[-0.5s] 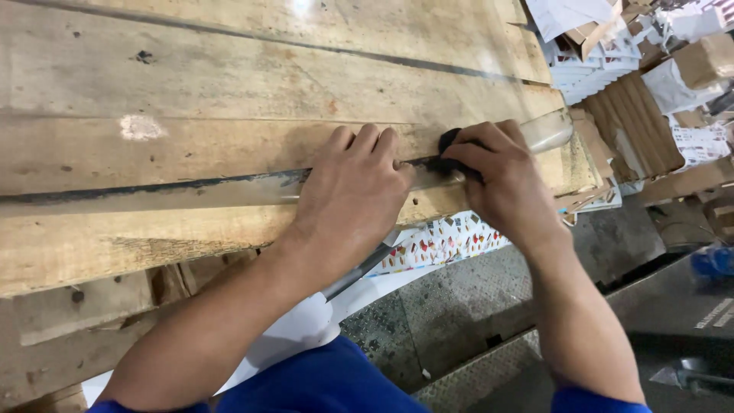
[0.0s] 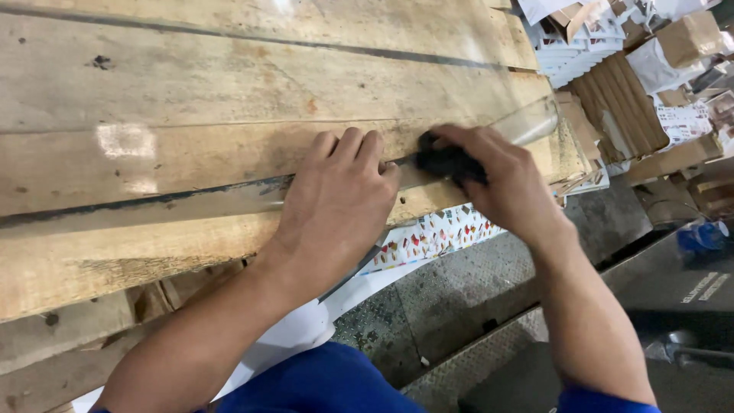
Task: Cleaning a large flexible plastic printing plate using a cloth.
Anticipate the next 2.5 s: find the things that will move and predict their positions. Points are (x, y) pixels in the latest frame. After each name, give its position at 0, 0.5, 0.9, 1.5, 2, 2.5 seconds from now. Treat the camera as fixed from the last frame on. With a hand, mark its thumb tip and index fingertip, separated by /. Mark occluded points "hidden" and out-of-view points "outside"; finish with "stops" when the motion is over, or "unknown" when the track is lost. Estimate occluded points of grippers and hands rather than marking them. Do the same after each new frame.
black cloth: (447, 158) (438, 160) (426, 164) (421, 173) (458, 154) (542, 134)
large clear flexible plastic printing plate: (270, 126) (276, 128) (276, 129) (278, 132) (279, 127) (284, 118)
left hand: (374, 187)/(367, 187) (378, 190)/(374, 191) (379, 187)/(375, 183) (383, 193)/(380, 188) (376, 190)/(376, 181) (397, 175)/(410, 147)
right hand: (458, 172)/(440, 129) (468, 181)/(435, 160) (448, 183)/(419, 165) (436, 195)/(413, 173) (486, 172)/(452, 151) (544, 139)/(549, 110)

